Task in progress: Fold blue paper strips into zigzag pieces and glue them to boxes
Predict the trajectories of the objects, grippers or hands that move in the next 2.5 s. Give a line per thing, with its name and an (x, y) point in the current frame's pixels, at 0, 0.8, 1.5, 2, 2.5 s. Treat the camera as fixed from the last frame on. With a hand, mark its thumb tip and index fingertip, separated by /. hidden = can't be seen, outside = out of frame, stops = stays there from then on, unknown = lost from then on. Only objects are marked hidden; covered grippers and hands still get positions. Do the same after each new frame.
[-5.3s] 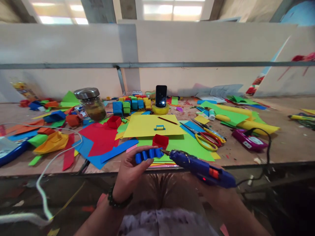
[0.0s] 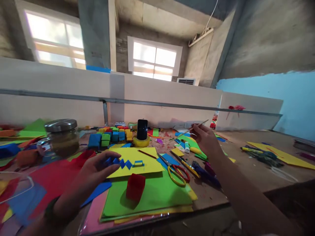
blue zigzag paper strip: (120, 163) (129, 169) (134, 169) (135, 172) (132, 165)
thin wooden stick: (193, 128) (157, 192) (166, 159) (145, 158) (139, 152)
left hand: (121, 163)/(120, 158) (130, 174)/(131, 165) (130, 173)/(136, 164) (132, 182)/(140, 169) (130, 171)/(129, 162)
right hand: (194, 124)/(193, 126) (145, 209)/(146, 184) (158, 162)/(153, 158) (139, 189)/(137, 174) (131, 176)/(135, 161)

